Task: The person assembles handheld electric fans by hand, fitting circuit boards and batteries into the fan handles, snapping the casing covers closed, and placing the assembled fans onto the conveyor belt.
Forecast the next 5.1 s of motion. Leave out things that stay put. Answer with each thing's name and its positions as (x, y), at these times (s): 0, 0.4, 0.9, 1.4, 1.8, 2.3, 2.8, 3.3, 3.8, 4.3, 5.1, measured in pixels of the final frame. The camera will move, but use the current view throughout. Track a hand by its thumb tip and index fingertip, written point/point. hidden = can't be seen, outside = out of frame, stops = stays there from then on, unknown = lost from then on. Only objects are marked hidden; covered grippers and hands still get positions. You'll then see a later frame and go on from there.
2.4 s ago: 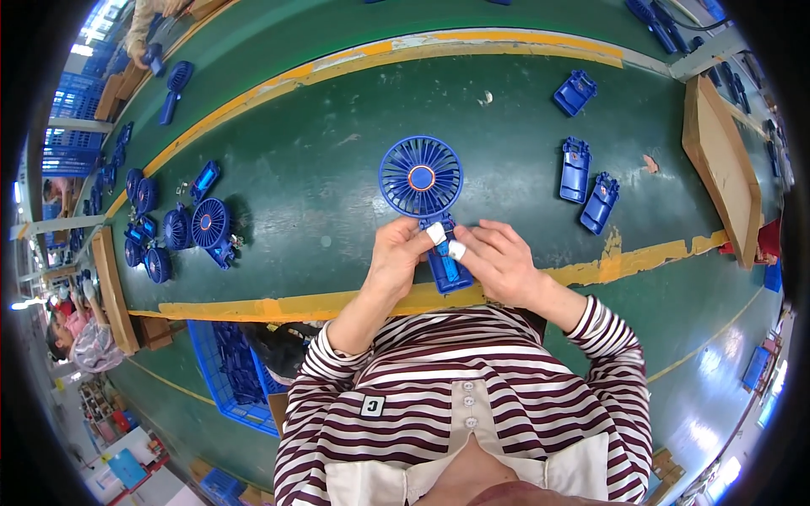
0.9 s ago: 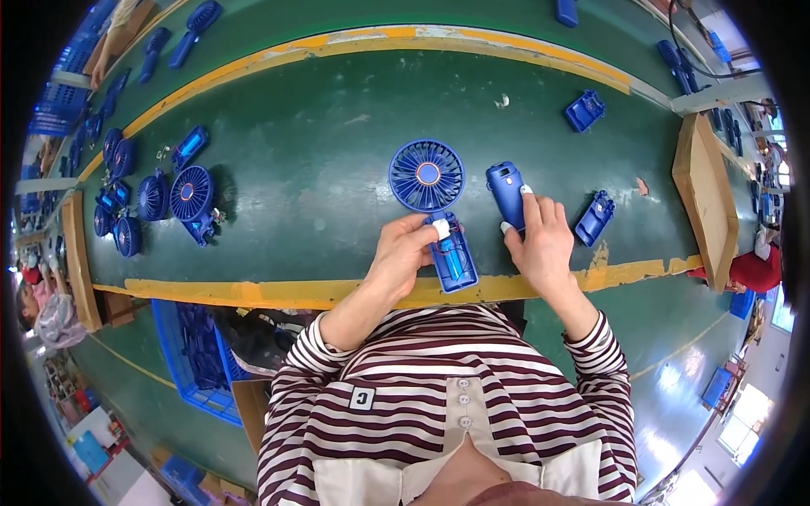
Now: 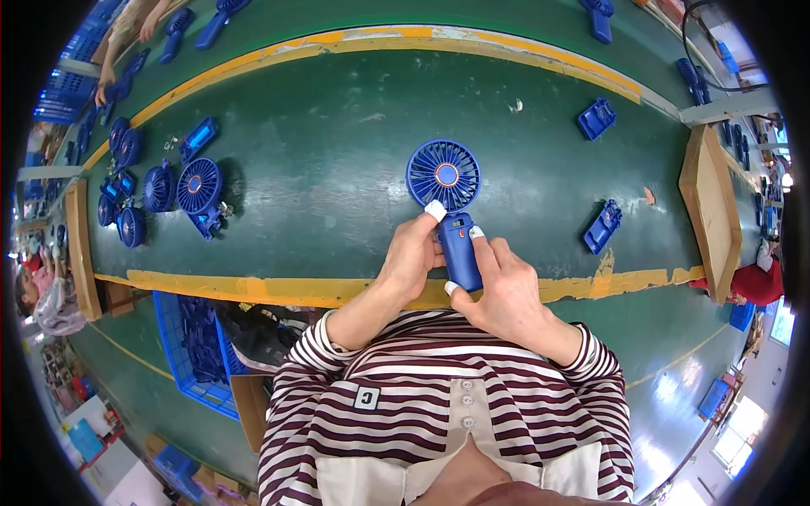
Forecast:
blue handheld fan: (449, 202) (447, 198) (452, 203) (465, 198) (433, 100) outside (635, 44) stops
blue handle cover: (461, 250) (462, 249) (474, 252) (479, 246) (478, 139) outside (561, 16) stops
blue handheld fan: (201, 194) (201, 194) (201, 194) (201, 194) (201, 194) (206, 188) (340, 166) (512, 171) (507, 160) (495, 215) (456, 198)
left hand: (435, 203)/(457, 216) (454, 216)/(462, 217) (457, 234)/(466, 213) (468, 235)/(474, 210) (431, 197)/(425, 159) (239, 198)/(186, 174) (360, 196)/(324, 142) (440, 220)/(453, 183) (462, 245)/(464, 227) (459, 230)/(454, 214) (453, 219)/(458, 223)
right hand: (463, 286)/(479, 238) (462, 283)/(480, 235) (456, 265)/(460, 246) (462, 255)/(461, 241) (473, 155)/(478, 140) (511, 7)/outside (359, 174)/(363, 144) (538, 177)/(522, 160) (546, 161)/(508, 147) (535, 209)/(501, 198) (486, 203)/(488, 170)

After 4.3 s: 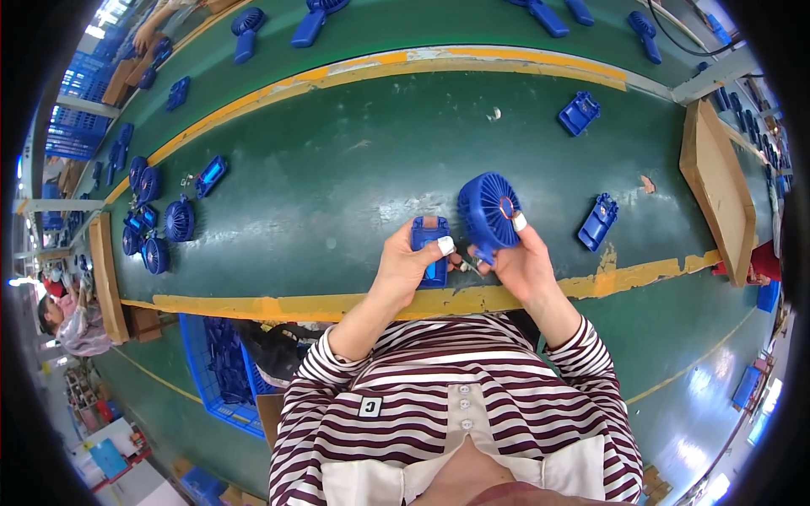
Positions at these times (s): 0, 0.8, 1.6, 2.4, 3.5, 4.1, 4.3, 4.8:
blue handheld fan: (481, 224) (440, 212) (458, 219) (441, 211) (447, 217) stops
left hand: (448, 242)/(443, 227) (438, 232)/(445, 236) (448, 245)/(460, 254) (436, 231)/(451, 228) (437, 231)/(454, 239) (441, 233)/(457, 238) (440, 233)/(456, 238) (452, 249)/(458, 240)
right hand: (519, 213)/(486, 207) (468, 213)/(470, 181) (452, 269)/(442, 255) (467, 265)/(467, 260) (481, 253)/(471, 239) (480, 252)/(471, 240) (477, 257)/(468, 240) (471, 269)/(463, 246)

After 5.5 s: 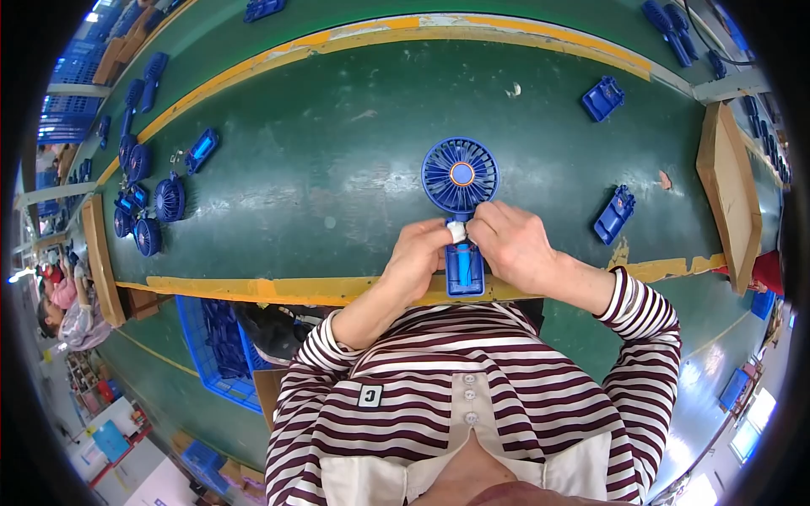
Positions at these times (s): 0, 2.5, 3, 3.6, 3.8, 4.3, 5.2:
blue handheld fan: (461, 201) (438, 198) stops
blue handle cover: (602, 97) (511, 186) (493, 238) (459, 244) (460, 246) (463, 241) (465, 243)
left hand: (454, 228)/(466, 228) (444, 218)/(455, 214) (439, 206)/(455, 211) (439, 201)/(463, 207) (454, 209)/(465, 210) (457, 211)/(466, 205) (460, 228)/(462, 203)
right hand: (481, 247)/(483, 238) (513, 231)/(531, 193) (500, 265)/(516, 214) (469, 274)/(480, 223) (466, 272)/(478, 223) (470, 261)/(492, 226) (456, 250)/(457, 239)

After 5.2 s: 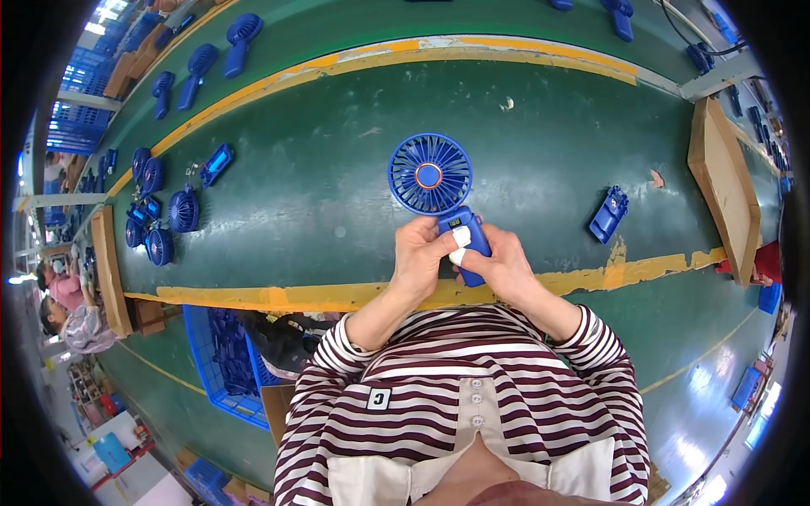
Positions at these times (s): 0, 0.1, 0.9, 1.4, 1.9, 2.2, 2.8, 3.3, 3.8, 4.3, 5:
blue handheld fan: (440, 199) (441, 197) (447, 203) (451, 208) (460, 192) (460, 176) outside outside stops
blue handle cover: (467, 244) (465, 242) (477, 244) (478, 250) (479, 240) (479, 226) outside outside stops
pair of blue handle covers: outside outside outside outside outside outside outside outside (582, 92) (615, 135) (623, 144)
blue handheld fan: (158, 245) (158, 245) (158, 245) (158, 245) (158, 245) (158, 245) (158, 245) (158, 245) (159, 249) (164, 256) (170, 265)
blue handheld fan: (134, 231) (134, 231) (134, 231) (134, 231) (134, 231) (134, 231) (134, 231) (134, 231) (134, 231) (134, 231) (138, 212)
blue handheld fan: (152, 175) (152, 175) (152, 175) (152, 175) (152, 175) (152, 175) (152, 175) (152, 175) (152, 175) (152, 175) (181, 180)
blue handheld fan: (142, 163) (142, 163) (142, 163) (142, 163) (142, 163) (142, 163) (142, 163) (142, 163) (142, 163) (142, 163) (165, 155)
left hand: (461, 232)/(463, 210) (460, 229)/(464, 208) (458, 225)/(466, 209) (464, 227)/(474, 219) (471, 222)/(476, 204) (468, 212)/(474, 193) (392, 6)/outside (318, 68)/(293, 54) (155, 227)/(143, 237) (141, 180)/(131, 185) (173, 168)/(159, 165)
right hand: (459, 255)/(460, 245) (457, 253)/(462, 240) (452, 258)/(466, 239) (453, 259)/(468, 247) (464, 253)/(464, 236) (463, 231)/(456, 217) (516, 14)/outside (542, 13)/outside (597, 116)/(592, 76) (625, 157)/(632, 123) (620, 159)/(639, 134)

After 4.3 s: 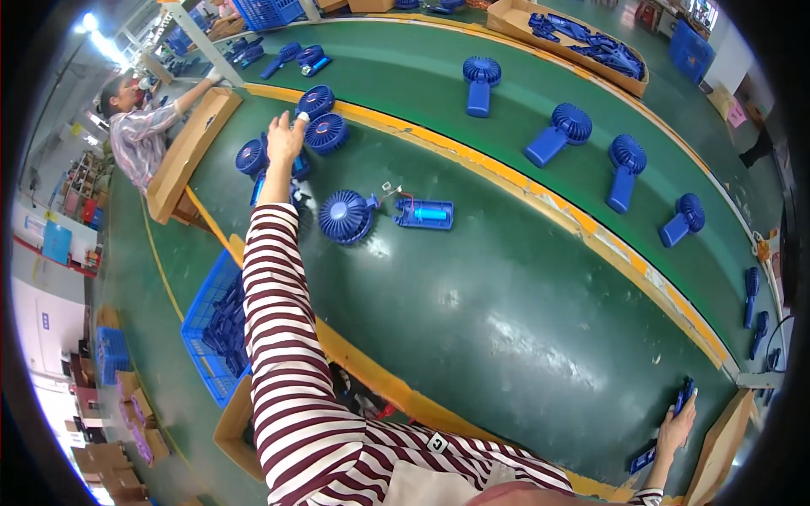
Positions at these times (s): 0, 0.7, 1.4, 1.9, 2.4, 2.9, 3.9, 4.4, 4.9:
blue handheld fan: (346, 216) (349, 223) (441, 351) stops
blue handheld fan: (274, 218) (271, 229) (270, 217) (359, 273) (388, 319) stops
blue handheld fan: (253, 157) (283, 151) (381, 225) stops
blue handheld fan: (325, 133) (357, 171) (481, 285) (481, 285) (481, 285) (481, 285) (590, 359) (562, 350) (624, 356)
blue handheld fan: (315, 102) (358, 129) (500, 233) (500, 233) (513, 231) (585, 350) (640, 438) (659, 420) (663, 421)
left hand: (304, 118)/(287, 110) (352, 147)/(337, 126) (299, 202)/(277, 188) (377, 277)/(358, 254) (516, 254)/(490, 200) (583, 376)/(591, 327) (573, 404)/(619, 374) (563, 381)/(602, 360) (624, 390)/(675, 374)
right hand: (676, 412)/(697, 392) (673, 411)/(695, 400) (668, 401)/(694, 386) (662, 413)/(693, 396) (577, 438)/(608, 410) (593, 427)/(617, 406) (651, 451)/(674, 424) (672, 431)/(680, 421) (677, 434)/(694, 401)

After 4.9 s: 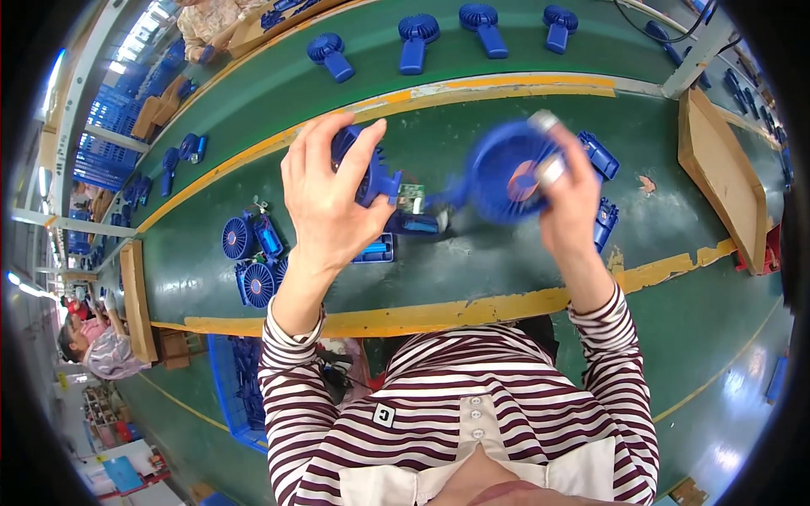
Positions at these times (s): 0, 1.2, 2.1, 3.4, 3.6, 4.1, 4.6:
blue handheld fan: (359, 164) (302, 229) stops
blue handheld fan: (510, 173) (573, 211) (498, 245) (481, 233) (479, 236) (468, 234) (471, 234)
left hand: (373, 185)/(381, 128) (502, 276)/(513, 249) (476, 285)/(473, 261) (469, 261)/(478, 263) (472, 265)/(479, 270) (463, 252)/(476, 249) (464, 251)/(475, 251)
right hand: (533, 168)/(531, 126) (604, 190)/(600, 171) (517, 209)/(508, 197) (475, 268)/(475, 254) (479, 271)/(473, 261) (490, 277)/(489, 269) (493, 271)/(490, 260)

